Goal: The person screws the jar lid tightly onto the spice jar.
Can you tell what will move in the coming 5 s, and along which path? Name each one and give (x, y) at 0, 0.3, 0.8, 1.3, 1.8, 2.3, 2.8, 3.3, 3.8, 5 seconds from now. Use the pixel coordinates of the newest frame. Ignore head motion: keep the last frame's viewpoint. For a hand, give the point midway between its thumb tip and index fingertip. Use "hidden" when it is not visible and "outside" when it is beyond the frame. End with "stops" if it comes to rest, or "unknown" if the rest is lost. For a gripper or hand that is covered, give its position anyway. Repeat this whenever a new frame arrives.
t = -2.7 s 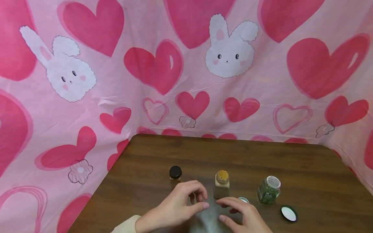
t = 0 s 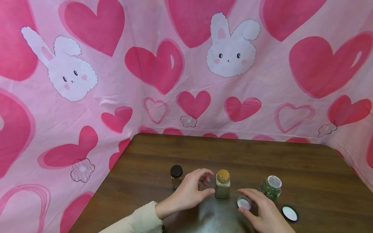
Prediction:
left hand: (215, 186) (216, 185) (219, 185) (221, 186) (222, 188) stops

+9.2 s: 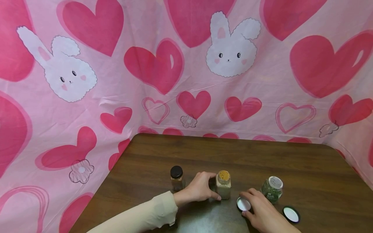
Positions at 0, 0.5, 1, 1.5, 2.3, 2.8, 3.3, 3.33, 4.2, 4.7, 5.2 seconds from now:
silver metal jar lid: (244, 205) (243, 204) (243, 203) (243, 201) (242, 198) (242, 195) (242, 193) (242, 193) (240, 188) (239, 185) (238, 184)
right hand: (240, 208) (240, 208) (239, 207) (239, 206) (238, 203) (238, 200) (239, 197) (239, 197) (237, 191) (237, 189) (236, 187)

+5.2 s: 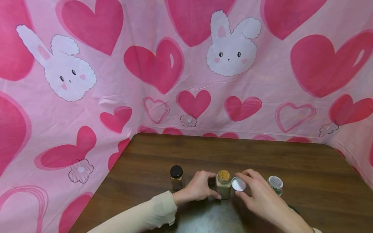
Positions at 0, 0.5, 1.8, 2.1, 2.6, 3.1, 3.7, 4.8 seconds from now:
silver metal jar lid: (238, 184) hidden (235, 180) (235, 180) (234, 179) (234, 178) (232, 177) (226, 174)

